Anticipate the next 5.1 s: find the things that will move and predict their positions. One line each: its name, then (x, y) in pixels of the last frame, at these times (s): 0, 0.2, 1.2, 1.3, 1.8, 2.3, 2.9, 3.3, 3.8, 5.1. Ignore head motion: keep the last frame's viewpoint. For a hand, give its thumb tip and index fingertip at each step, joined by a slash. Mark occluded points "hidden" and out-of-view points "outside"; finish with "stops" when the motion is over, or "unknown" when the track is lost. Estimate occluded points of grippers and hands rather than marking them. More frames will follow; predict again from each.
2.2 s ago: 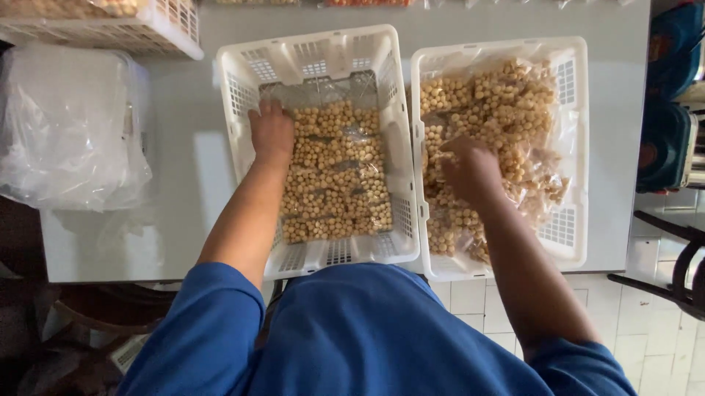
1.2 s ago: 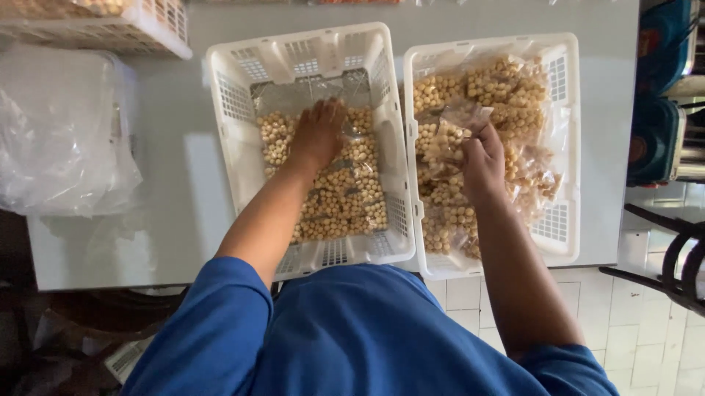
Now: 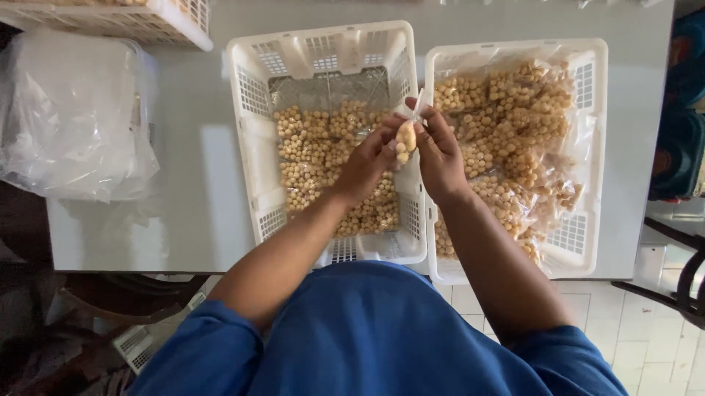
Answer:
small clear packet of round snacks: (407, 136) (390, 142) (284, 95) (282, 92) (283, 99) stops
small clear packet of round snacks: hidden hidden hidden hidden (449, 102) (457, 114) (477, 103) (404, 127) (364, 126) (311, 93)
left hand: (397, 137)/(406, 129) (385, 158)/(386, 140) (294, 114)/(288, 104) (294, 115)/(287, 101) (344, 152)/(346, 127) (375, 154)/(376, 126) (414, 138)/(410, 118) (415, 143)/(407, 136) (385, 140)/(372, 146) (314, 115)/(317, 109)
right hand: (419, 122)/(410, 103) (395, 136)/(394, 112) (418, 147)/(411, 141) (438, 127)/(432, 123) (440, 126)/(444, 104) (463, 122)/(469, 108) (481, 110)/(480, 109) (412, 134)/(415, 127) (384, 142)/(393, 131) (444, 148)/(446, 133)

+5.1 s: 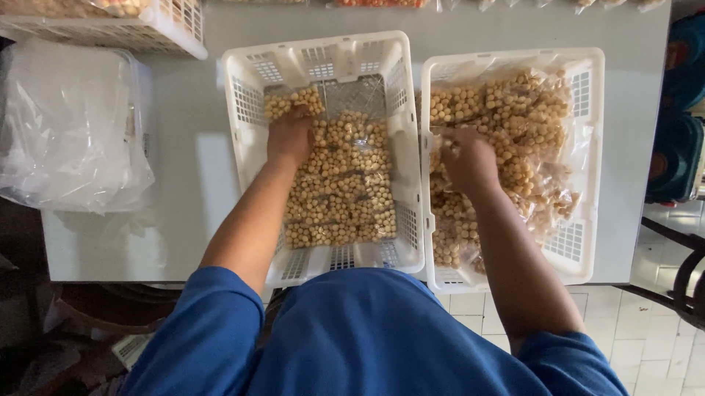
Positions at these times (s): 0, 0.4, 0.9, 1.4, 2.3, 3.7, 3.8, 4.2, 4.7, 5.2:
small clear packet of round snacks: (449, 145) (441, 152) (430, 134) (393, 133) (337, 113) (328, 97) stops
small clear packet of round snacks: hidden hidden hidden hidden hidden (449, 125) (444, 133) (434, 152) (388, 138) (388, 155)
left hand: (310, 123)/(313, 117) (314, 136)/(315, 117) (410, 151)/(404, 121) (391, 146)/(392, 137) (334, 120)/(328, 120) (344, 144)/(348, 127) (350, 142)/(354, 124) (418, 156)/(417, 132) (392, 152)/(390, 145) (390, 165)/(380, 158)
right hand: (440, 155)/(441, 141) (435, 157)/(440, 156) (442, 135)/(451, 133) (390, 151)/(402, 135) (395, 166)/(395, 148) (447, 124)/(452, 122) (449, 125)/(452, 124) (456, 116)/(458, 118) (397, 151)/(407, 140) (386, 149)/(392, 162)

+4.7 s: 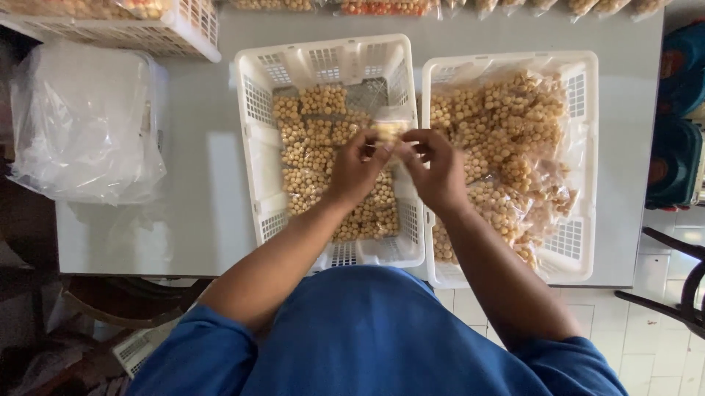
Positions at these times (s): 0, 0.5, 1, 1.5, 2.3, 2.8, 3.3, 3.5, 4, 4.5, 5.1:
small clear packet of round snacks: (389, 126) (389, 146) (357, 106) (358, 94) stops
small clear packet of round snacks: hidden hidden hidden hidden (441, 130) (442, 108) (396, 114) (382, 117) (379, 135) (368, 107) (378, 98)
left hand: (393, 146)/(391, 141) (391, 160)/(382, 154) (355, 113)/(351, 117) (358, 124)/(362, 103) (352, 136)/(357, 111) (418, 122)/(417, 115) (401, 126)/(393, 125) (386, 127)/(380, 126) (382, 149)/(372, 143) (362, 114)/(357, 109) (335, 178)/(335, 150)
right hand: (398, 146)/(407, 137) (387, 144)/(393, 157) (422, 145)/(425, 131) (443, 139)/(437, 118) (437, 130)/(445, 118) (453, 122)/(453, 100) (403, 126)/(413, 121) (397, 138)/(408, 131) (392, 145)/(395, 141) (380, 176)/(382, 155) (375, 179)/(377, 165)

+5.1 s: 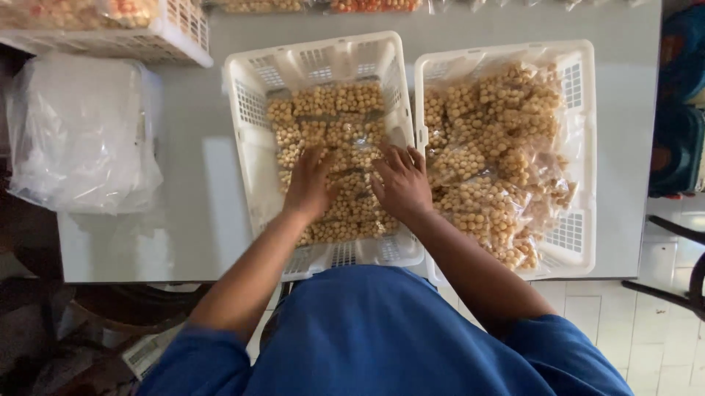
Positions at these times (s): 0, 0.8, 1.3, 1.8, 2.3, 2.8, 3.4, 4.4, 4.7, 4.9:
small clear packet of round snacks: hidden hidden hidden hidden hidden hidden hidden (514, 174) (532, 195) (445, 199)
left hand: (333, 179)/(332, 151) (296, 221)/(288, 196) (297, 221)/(288, 198) (299, 218)/(288, 199) (303, 218)/(288, 200) (297, 224)/(289, 204) (296, 227)/(291, 204) (297, 225)/(291, 202) (296, 225)/(291, 202) (297, 222)/(296, 206)
right hand: (373, 179)/(374, 164) (378, 224)/(380, 206) (379, 225)/(380, 213) (381, 241)/(384, 224) (388, 239)/(391, 201) (388, 235)/(399, 193) (446, 202)/(466, 176) (499, 186)/(507, 197) (522, 189)/(520, 206) (437, 219)/(434, 230)

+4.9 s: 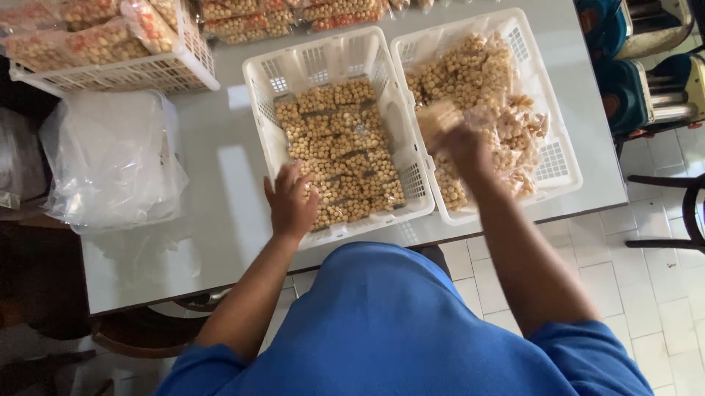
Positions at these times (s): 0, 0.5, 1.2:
small clear packet of round snacks: (438, 119) (347, 193) (332, 192)
left hand: (316, 189)/(313, 174) (350, 204)/(341, 193) (344, 200)/(341, 204)
right hand: (436, 137)/(436, 151) (347, 195)/(353, 172) (348, 197)/(351, 192)

